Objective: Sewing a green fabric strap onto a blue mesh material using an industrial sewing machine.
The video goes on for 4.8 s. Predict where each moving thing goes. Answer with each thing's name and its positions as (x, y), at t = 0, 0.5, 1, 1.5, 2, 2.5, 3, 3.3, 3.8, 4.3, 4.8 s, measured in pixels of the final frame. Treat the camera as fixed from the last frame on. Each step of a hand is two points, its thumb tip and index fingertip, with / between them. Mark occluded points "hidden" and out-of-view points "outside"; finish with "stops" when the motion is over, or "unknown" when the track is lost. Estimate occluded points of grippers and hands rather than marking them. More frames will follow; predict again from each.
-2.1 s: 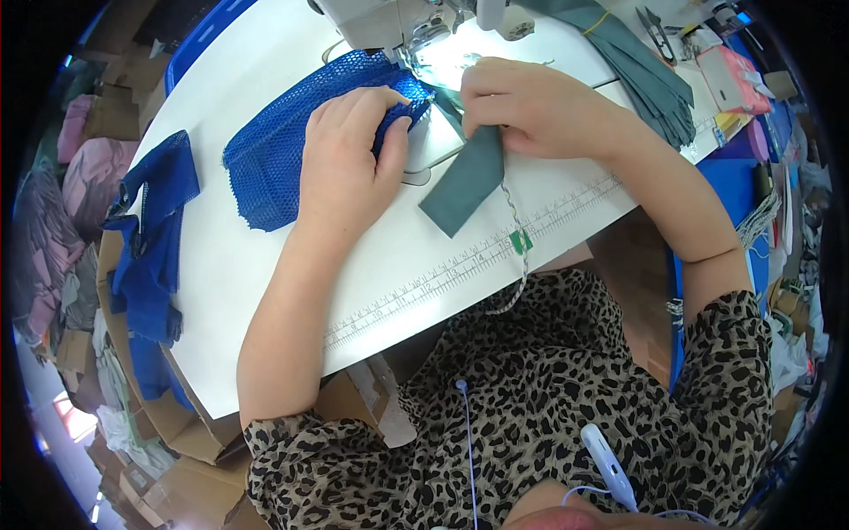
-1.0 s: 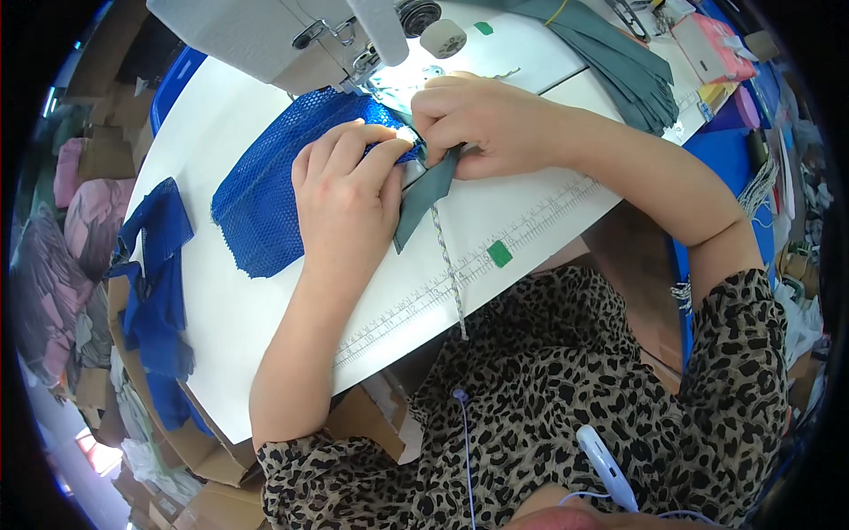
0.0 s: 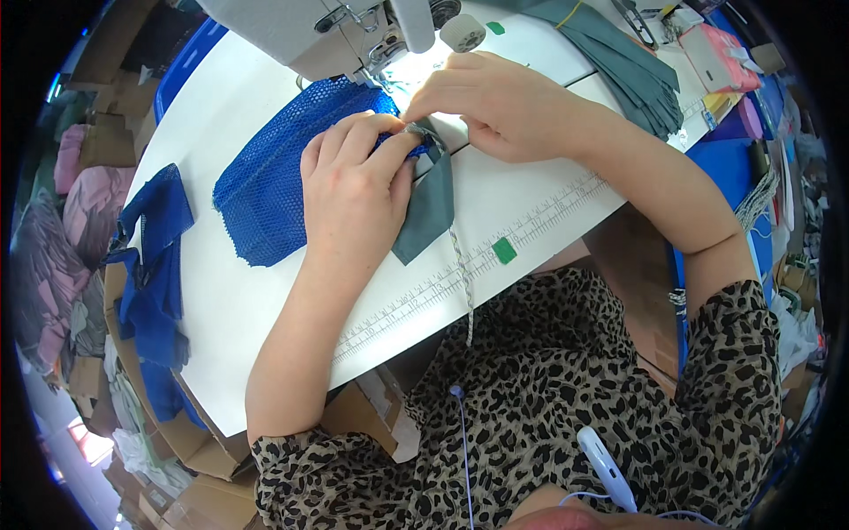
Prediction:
green fabric strap: (432, 189) (435, 197) (433, 197) (460, 202) (453, 189) (452, 195) (451, 195) (449, 193) (450, 195) (445, 179) (437, 176)
white braided cord: (459, 254) (462, 258) (465, 261) (479, 291) (471, 277) (469, 267) (469, 264) (469, 262) (473, 264) (479, 253) (473, 255)
right hand: (461, 118)/(426, 124) (462, 139)/(431, 136) (461, 156)/(443, 141) (471, 172)/(461, 163) (480, 160)/(452, 158) (475, 116)/(437, 133) (481, 125)/(444, 148) (474, 131)/(446, 151) (466, 122)/(446, 136) (466, 108)/(440, 123) (459, 109)/(428, 122)

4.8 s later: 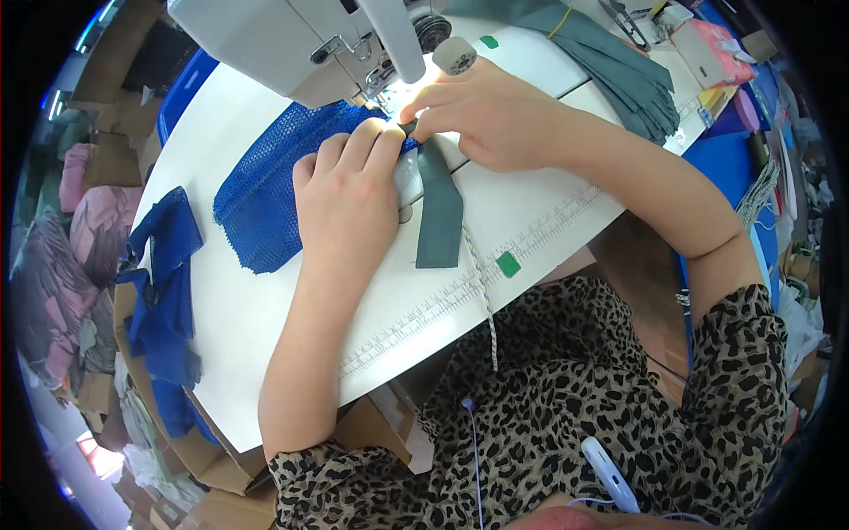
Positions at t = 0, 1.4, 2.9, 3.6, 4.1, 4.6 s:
blue mesh pouch: (271, 183) (277, 165) (309, 179) (273, 171) (286, 187) (292, 184)
green fabric strap: (439, 192) (437, 170) (424, 160) (424, 178) (427, 187) (379, 152)
white braided cord: (478, 269) (482, 258) (461, 255) (467, 254) (468, 263) (461, 247)
left hand: (382, 162)/(397, 137) (381, 154)/(387, 121) (352, 210)/(346, 208) (330, 200)/(342, 185) (294, 257)/(225, 234) (234, 240)/(221, 218)
right hand: (458, 125)/(428, 139) (451, 112)/(419, 123) (433, 119)/(400, 121) (435, 160)/(397, 156) (412, 209)/(396, 182) (423, 203)/(424, 187)

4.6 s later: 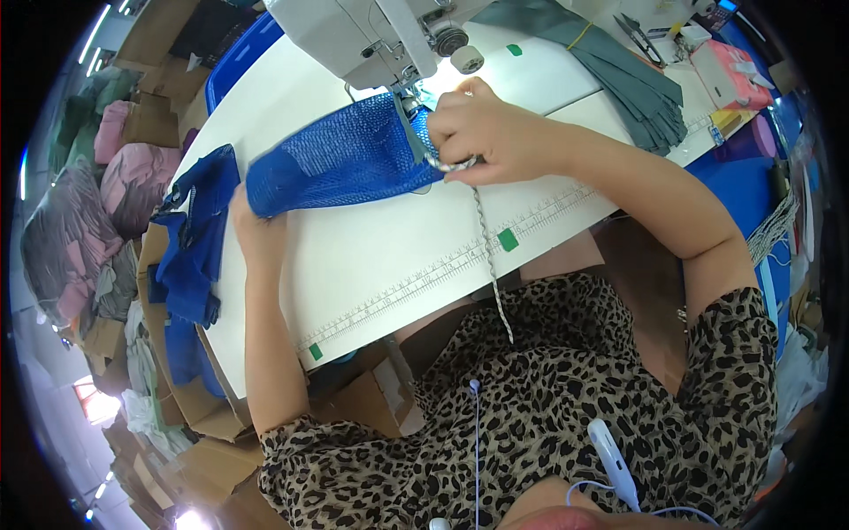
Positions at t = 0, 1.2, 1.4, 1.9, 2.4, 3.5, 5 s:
blue mesh pouch: (338, 156) (321, 173) (319, 171) (319, 171) (325, 177) (343, 178) (333, 181)
green fabric strap: (422, 135) (504, 140) (499, 155) (512, 147) (514, 140) (502, 177) (473, 151)
white braided cord: (483, 225) (506, 204) (486, 210) (505, 207) (520, 192) (486, 222) (477, 226)
left hand: (277, 197)/(270, 176) (421, 176)/(422, 146) (419, 175)/(423, 141) (424, 170)/(422, 143) (430, 170)/(428, 145) (456, 187)/(460, 154) (454, 180)/(456, 149)
right hand: (455, 184)/(457, 170) (510, 142)/(483, 133) (500, 150)/(478, 140) (495, 140)/(476, 137) (486, 120)/(475, 121) (499, 177)/(496, 167) (527, 204)/(530, 181)

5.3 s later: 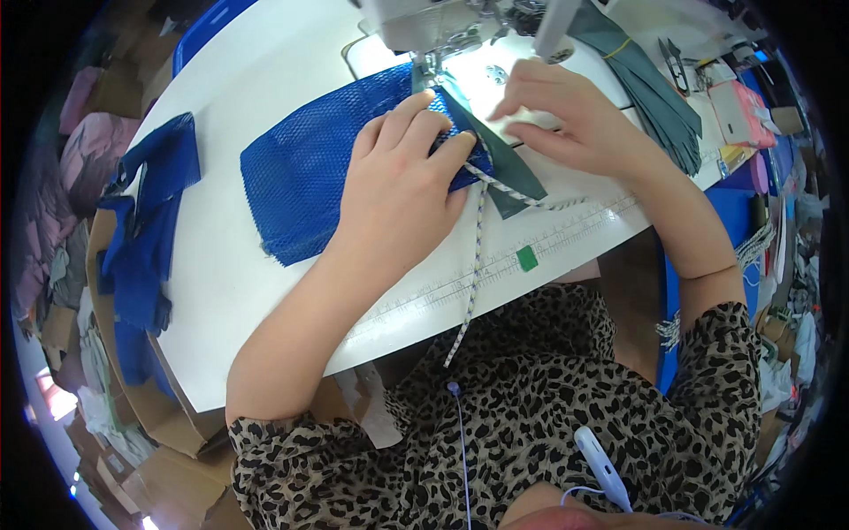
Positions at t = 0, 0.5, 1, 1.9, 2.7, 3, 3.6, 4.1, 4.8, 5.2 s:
blue mesh pouch: (314, 162) (312, 160) (313, 157) (317, 157) (308, 149) (320, 155) (313, 157) (320, 148) (315, 144) (311, 145)
green fabric strap: (494, 152) (488, 156) (487, 158) (488, 163) (476, 155) (489, 149) (485, 150) (482, 140) (474, 125) (476, 125)
white braided cord: (480, 225) (473, 224) (474, 225) (474, 227) (474, 228) (497, 223) (490, 224) (495, 219) (496, 214) (498, 210)
left hand: (455, 177)/(471, 142) (452, 178)/(460, 146) (452, 179)/(460, 147) (451, 178)/(461, 147) (451, 178)/(436, 121) (468, 172)/(451, 111) (465, 173)/(446, 108) (468, 165)/(447, 102) (459, 163)/(443, 126) (461, 163)/(443, 125)
right hand: (515, 153)/(511, 142) (522, 123)/(473, 120) (524, 123)/(476, 129) (519, 125)/(468, 129) (485, 130)/(466, 128) (490, 126)/(472, 124) (487, 134)/(475, 129) (493, 115)/(470, 115) (500, 107)/(467, 113) (516, 105)/(470, 110)

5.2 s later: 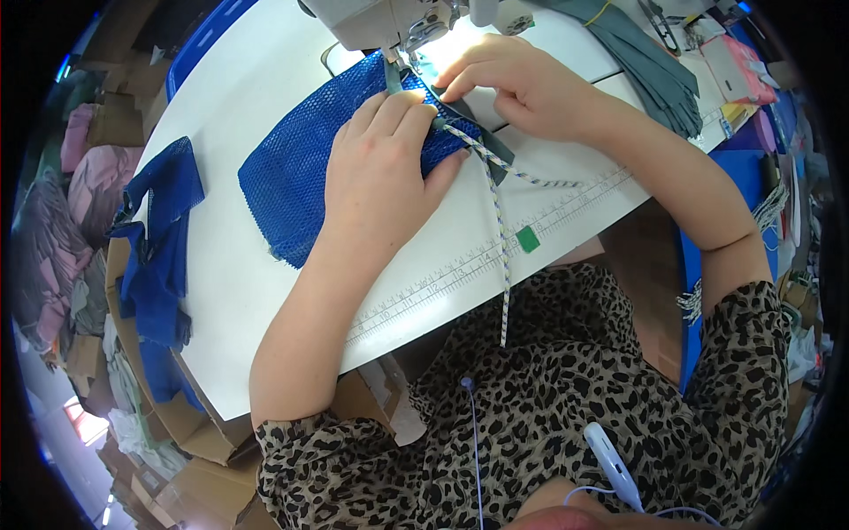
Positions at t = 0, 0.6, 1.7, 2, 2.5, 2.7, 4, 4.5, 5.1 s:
blue mesh pouch: (299, 156) (301, 154) (272, 143) (286, 134) (363, 123) (363, 132) (281, 157) (277, 154) (287, 155)
green fabric strap: (464, 113) (465, 112) (436, 90) (408, 82) (424, 91) (425, 94) (418, 106) (418, 107) (449, 121)
white braided cord: (496, 199) (496, 203) (471, 184) (474, 187) (478, 188) (477, 189) (469, 189) (495, 165) (512, 177)
left hand: (452, 154)/(428, 117) (452, 154)/(430, 115) (418, 123)/(373, 78) (398, 143)/(391, 127) (401, 159)/(348, 120) (392, 174)/(348, 131) (410, 127)/(403, 109) (406, 128)/(403, 108) (419, 158)/(439, 127)
right hand: (503, 87)/(455, 98) (482, 95)/(461, 104) (467, 92)/(442, 84) (426, 128)/(435, 97) (431, 128)/(440, 121) (435, 125)/(444, 123) (482, 130)/(468, 126) (466, 117)/(464, 114) (491, 147)/(478, 143)

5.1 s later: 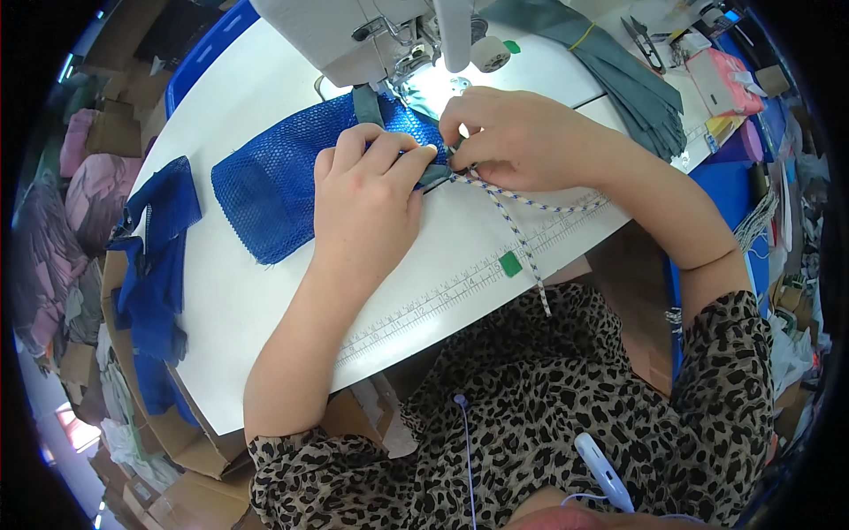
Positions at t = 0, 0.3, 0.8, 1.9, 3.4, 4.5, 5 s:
blue mesh pouch: (285, 179) (287, 180) (289, 179) (288, 180) (290, 162) (252, 167) (265, 179)
green fabric strap: (438, 148) (441, 148) (453, 139) (447, 152) (436, 139) (414, 115) (427, 161)
white braided cord: (497, 201) (500, 204) (506, 200) (507, 211) (505, 195) (511, 190) (542, 221)
left hand: (409, 184)/(428, 155) (411, 181)/(433, 151) (415, 178)/(435, 151) (417, 179)/(432, 155) (407, 160)/(420, 132) (361, 158)/(379, 135) (392, 194)/(407, 139)
right hand: (478, 173)/(466, 170) (478, 173)/(468, 169) (486, 115)/(457, 120) (493, 131)/(449, 141) (468, 115)/(438, 125) (442, 164)/(442, 149) (474, 171)/(455, 178)

